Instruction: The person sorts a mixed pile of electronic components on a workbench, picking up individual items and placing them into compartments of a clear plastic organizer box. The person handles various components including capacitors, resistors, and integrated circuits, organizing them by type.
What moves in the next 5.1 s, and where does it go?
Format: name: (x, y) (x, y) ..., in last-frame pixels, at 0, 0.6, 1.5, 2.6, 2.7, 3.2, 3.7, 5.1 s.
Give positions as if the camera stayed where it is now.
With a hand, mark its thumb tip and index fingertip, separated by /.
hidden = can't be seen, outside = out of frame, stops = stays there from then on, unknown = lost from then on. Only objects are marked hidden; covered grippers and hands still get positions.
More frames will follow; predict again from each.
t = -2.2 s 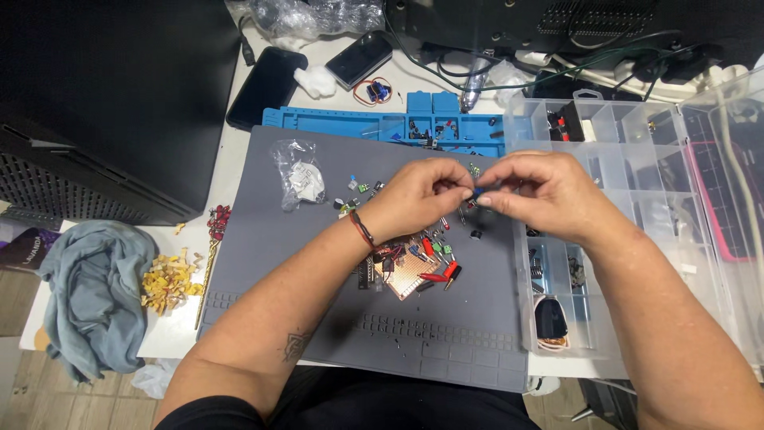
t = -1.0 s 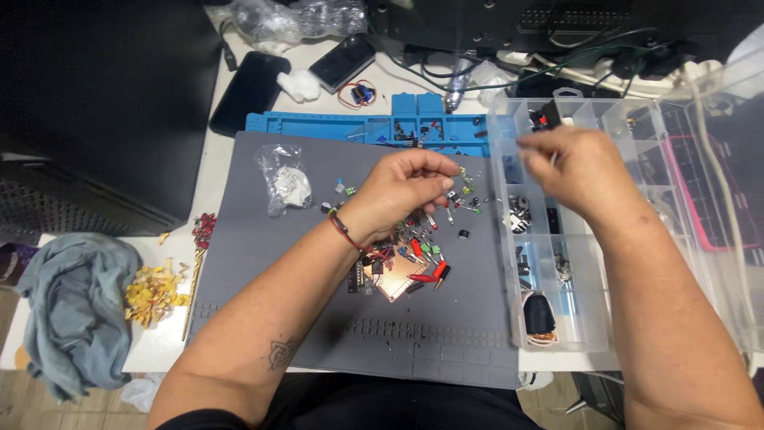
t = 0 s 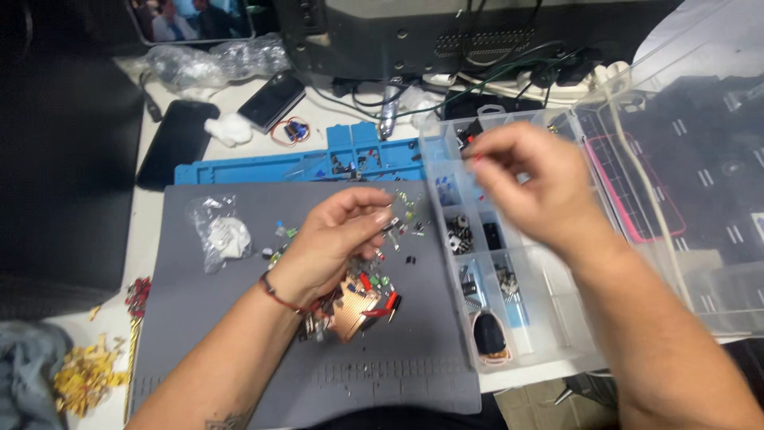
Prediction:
red LED: (442, 216) (484, 196) (484, 196) (484, 196) (484, 196) (484, 196) hidden hidden
red LED: (477, 156) (536, 146) (512, 175) (563, 120) (564, 120) (521, 161) hidden hidden
left hand: (383, 217)/(388, 200) (377, 245)/(385, 244) (382, 254)/(388, 251) (535, 171)/(538, 176) (530, 174)/(534, 179) (489, 166)/(483, 167) (445, 175)/(432, 191) (340, 232)/(342, 226)
right hand: (476, 160)/(475, 151) (528, 160)/(536, 146) (516, 178)/(521, 177) (563, 128)/(566, 123) (560, 127)/(564, 124) (521, 169)/(524, 171) (513, 172)/(522, 175) (369, 229)/(364, 221)

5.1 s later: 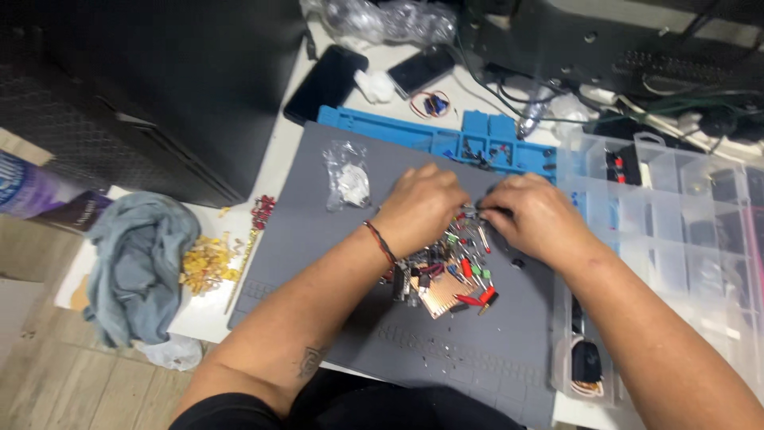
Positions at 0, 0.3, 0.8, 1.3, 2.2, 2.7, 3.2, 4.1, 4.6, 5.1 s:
black transistor with metal tab: (505, 193) (505, 193) (505, 193) (509, 192) (518, 190) (629, 304) hidden hidden hidden hidden
left hand: (457, 211)/(460, 206) (459, 208)/(468, 205) (454, 214)/(460, 209) (450, 204)/(458, 196) (453, 197)/(460, 191) (456, 200)/(467, 195) (469, 221)/(486, 213) (489, 173)/(478, 170) (493, 169)/(495, 167) (637, 332)/(640, 330)
right hand: (485, 217)/(482, 208) (498, 206)/(498, 195) (531, 178)/(522, 168) (511, 199)/(504, 195) (520, 194)/(514, 180) (639, 324)/(622, 309) (611, 290)/(602, 272) (621, 334)/(622, 318) (648, 359)/(649, 359) (648, 385)/(648, 380)

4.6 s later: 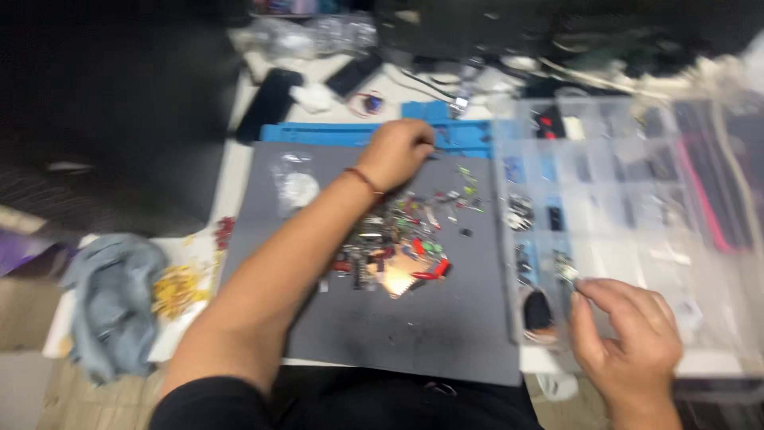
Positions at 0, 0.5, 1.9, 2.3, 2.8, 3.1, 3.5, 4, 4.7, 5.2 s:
left hand: (429, 148)/(430, 146) (573, 268)/(575, 265) (527, 118)/(534, 111) (525, 113)/(532, 107) (531, 129)/(541, 126) (519, 129)/(530, 130) (506, 125)/(520, 118) (476, 189)/(462, 193) (469, 202)/(458, 202) (467, 194)/(460, 199)
right hand: (581, 289)/(582, 289) (588, 313)/(588, 310) (584, 331)/(578, 321) (580, 332)/(574, 322) (582, 331)/(577, 323) (583, 331)/(576, 323) stops

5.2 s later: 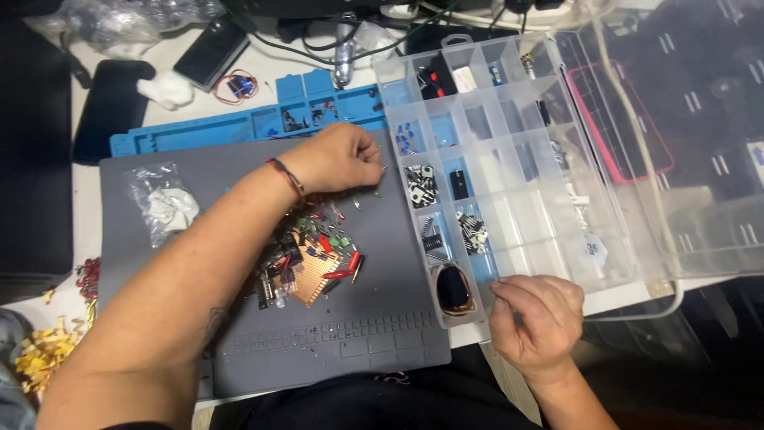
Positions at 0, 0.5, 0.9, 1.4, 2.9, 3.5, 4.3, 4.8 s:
small black three-legged component: (383, 171) (379, 153) (390, 152) (421, 171) hidden hidden hidden hidden
left hand: (373, 175)/(365, 183) (373, 158)/(368, 161) (393, 155)/(383, 156) (410, 174)/(417, 175) (408, 168)/(410, 173) (399, 184)/(400, 185) (404, 192)/(413, 174) (409, 190)/(403, 189)
right hand: (500, 295)/(494, 289) (498, 298)/(492, 289) (498, 295)/(490, 287) (498, 296)/(492, 289) (537, 298)/(530, 291) (528, 295)/(522, 287) (521, 293)/(517, 285) (519, 289)/(516, 285)

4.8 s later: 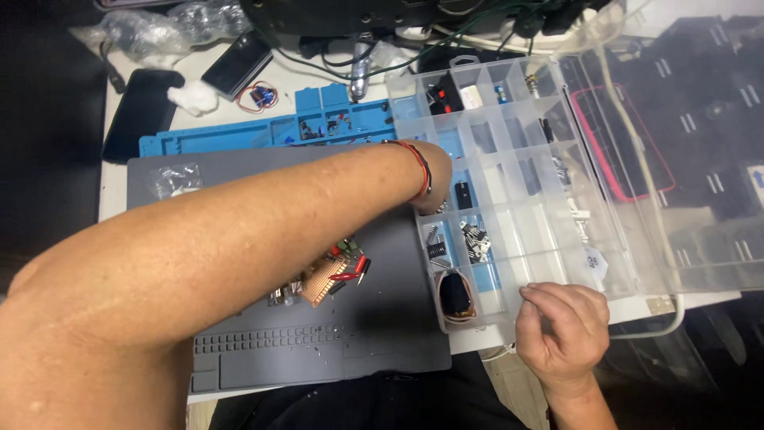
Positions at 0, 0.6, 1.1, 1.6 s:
left hand: (423, 200)/(416, 199) (390, 190)/(385, 198) (423, 208)/(427, 202) (434, 198)/(422, 189)

